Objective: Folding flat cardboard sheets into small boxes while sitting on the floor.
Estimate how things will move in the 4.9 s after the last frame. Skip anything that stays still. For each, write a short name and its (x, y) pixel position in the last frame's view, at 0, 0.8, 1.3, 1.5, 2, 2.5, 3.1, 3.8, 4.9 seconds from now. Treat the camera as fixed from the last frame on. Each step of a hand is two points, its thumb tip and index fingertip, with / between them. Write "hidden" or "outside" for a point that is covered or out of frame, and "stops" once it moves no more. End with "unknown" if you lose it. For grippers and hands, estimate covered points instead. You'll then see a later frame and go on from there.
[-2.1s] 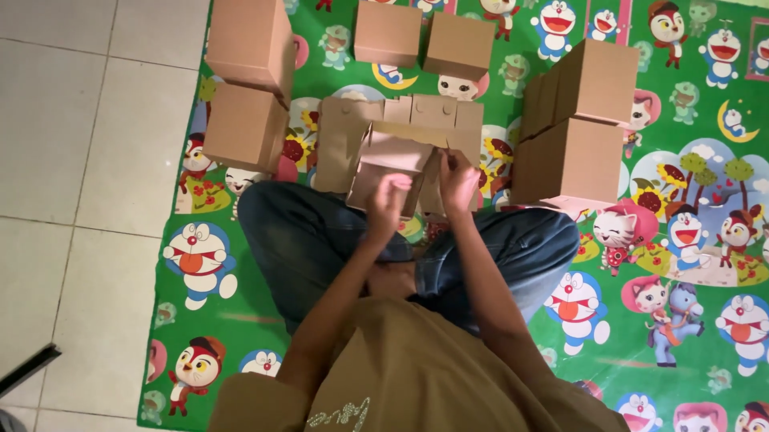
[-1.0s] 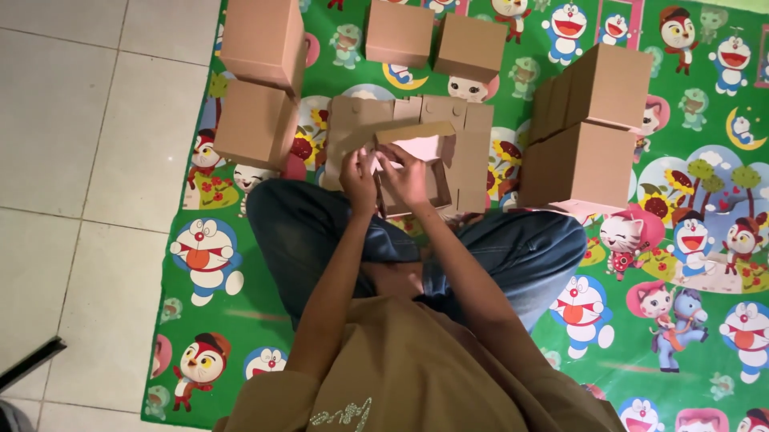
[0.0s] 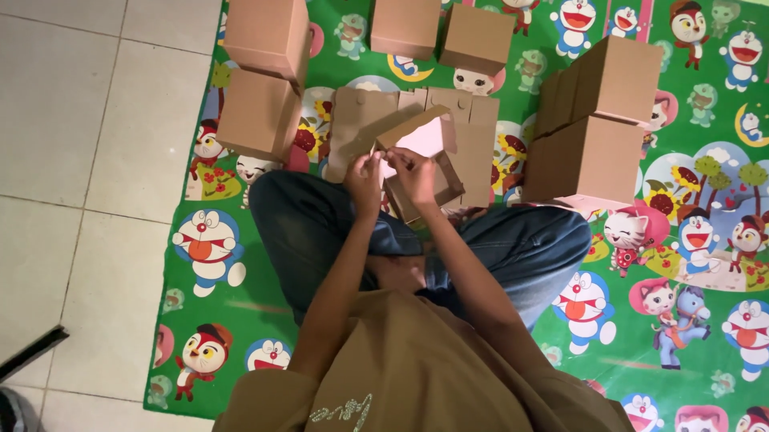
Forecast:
left hand: (381, 153)/(375, 155) (386, 151)/(376, 152) (386, 155)/(377, 154) (385, 153)/(375, 154) (383, 155)/(376, 156) (385, 157)/(378, 160) (384, 167)/(376, 162) (392, 167)/(389, 153) (384, 147)/(391, 127)
right hand: (389, 155)/(388, 150) (390, 155)/(388, 149) (390, 156)/(387, 149) (389, 158)/(387, 152) (390, 161)/(385, 154) (390, 161)/(386, 155) (391, 168)/(390, 162) (385, 167)/(383, 157) (465, 157)/(469, 140)

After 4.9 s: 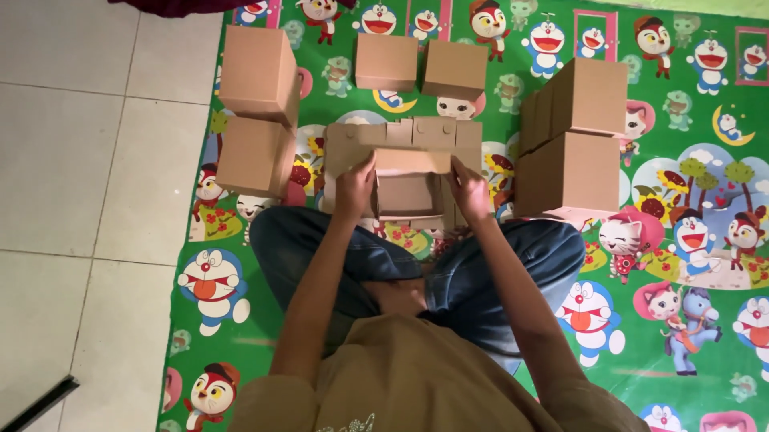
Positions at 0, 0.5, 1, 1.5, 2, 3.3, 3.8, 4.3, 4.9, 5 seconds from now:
small brown cardboard box: (411, 186) (405, 194) (402, 194) (405, 198) (404, 201) (401, 197) (404, 198) (239, 135) stops
left hand: (371, 169)/(375, 150) (369, 215)/(382, 184) (383, 205)/(377, 185) (371, 206)/(363, 197) (390, 225)/(373, 207) (380, 218)/(376, 206) (389, 207)/(382, 198) (233, 156)/(243, 168) (237, 142)/(238, 167) (233, 140)/(234, 165)
right hand: (448, 172)/(450, 156) (444, 208)/(441, 193) (429, 197)/(434, 190) (431, 203)/(437, 194) (427, 205)/(437, 198) (429, 200)/(432, 197) (431, 201)/(435, 195) (431, 198)/(429, 190) (426, 199)/(422, 194) (427, 199)/(424, 193)

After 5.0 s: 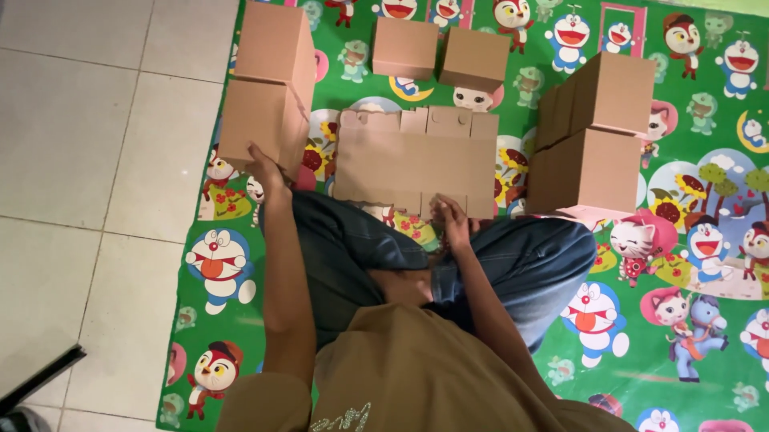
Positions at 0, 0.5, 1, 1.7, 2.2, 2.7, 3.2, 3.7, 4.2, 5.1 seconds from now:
small brown cardboard box: (260, 125) (256, 144) stops
flat die-cut cardboard sheet: (416, 161) (417, 169) (407, 169) (406, 165) (405, 166) (408, 167) (413, 174) (394, 170) (387, 170) (395, 178)
left hand: (251, 134)/(250, 158) (361, 212)/(353, 190) (380, 213)/(358, 187) (448, 250)/(446, 222) (443, 252)/(442, 225) (445, 249)/(447, 215) (407, 214)/(406, 215) (400, 238)/(383, 206) (413, 248)/(398, 210) (397, 227)/(388, 205)
right hand: (443, 202)/(440, 196) (489, 196)/(495, 191) (451, 204)/(453, 182) (436, 185)/(440, 167) (440, 160)/(444, 143) (438, 187)/(455, 179) (397, 184)/(406, 187) (417, 200)/(410, 178) (399, 203)/(396, 182) (409, 228)/(402, 211)

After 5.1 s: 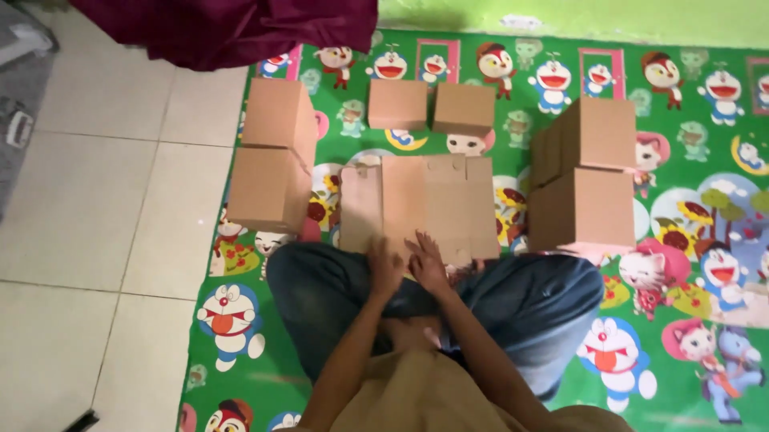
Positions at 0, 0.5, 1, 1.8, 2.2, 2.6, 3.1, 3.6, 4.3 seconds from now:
flat die-cut cardboard sheet: (394, 209) (411, 211) (407, 210) (420, 207) (417, 213) (415, 212) (431, 214) stops
left hand: (400, 256)/(390, 235) (442, 256)/(445, 248) (355, 237)/(338, 223) (371, 239)/(374, 196) (372, 232)/(366, 190) (363, 223)/(360, 209) (414, 219)/(403, 190) (436, 226)/(422, 190) (445, 247)/(436, 210)
right hand: (411, 256)/(403, 239) (442, 236)/(454, 230) (454, 248)/(464, 227) (461, 248)/(471, 228) (457, 251)/(469, 232) (456, 248)/(468, 230) (458, 249)/(468, 231) (453, 248)/(465, 229) (455, 251)/(459, 224)

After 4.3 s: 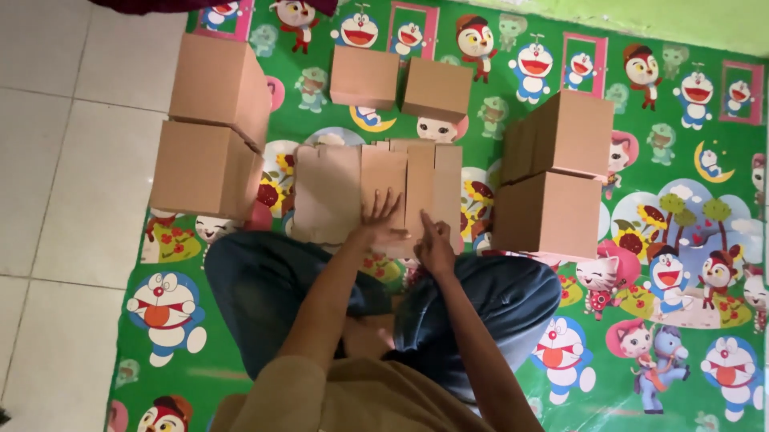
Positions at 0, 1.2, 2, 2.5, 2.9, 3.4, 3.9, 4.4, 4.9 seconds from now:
flat die-cut cardboard sheet: (398, 196) (396, 189) (384, 190) (380, 183) (377, 183) (376, 186) (374, 190) (385, 182) (384, 186)
left hand: (409, 235)/(402, 194) (411, 231)/(402, 189) (350, 236)/(346, 206) (400, 237)/(414, 224) (399, 202)/(398, 196) (417, 236)/(426, 212) (426, 248)/(417, 212) (350, 239)/(349, 192) (341, 239)/(344, 205)
right hand: (418, 243)/(425, 214) (412, 245)/(433, 217) (453, 238)/(448, 214) (443, 240)/(442, 227) (439, 216)/(451, 213) (429, 214)/(433, 213) (424, 216)/(428, 217) (434, 218)/(430, 214) (387, 247)/(383, 227)

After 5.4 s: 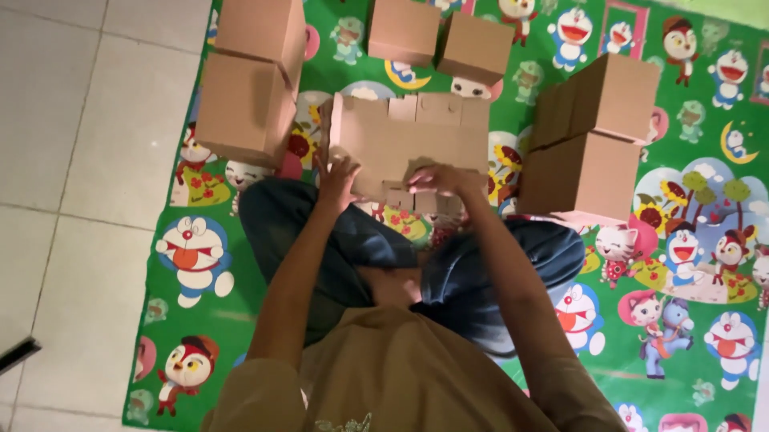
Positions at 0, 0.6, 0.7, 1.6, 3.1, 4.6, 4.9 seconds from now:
flat die-cut cardboard sheet: (407, 146) (401, 137) (399, 138) (393, 143) (394, 145) (390, 168) (391, 172)
left hand: (363, 198)/(359, 165) (361, 171)/(356, 167) (360, 168)/(353, 158) (373, 174)/(347, 152) (325, 170)/(318, 152) (333, 180)/(331, 167) (323, 186)/(316, 168)
right hand: (410, 191)/(408, 183) (411, 168)/(408, 164) (405, 166)/(407, 160) (383, 171)/(385, 172) (454, 168)/(455, 167) (454, 156)/(465, 140) (455, 161)/(465, 156)

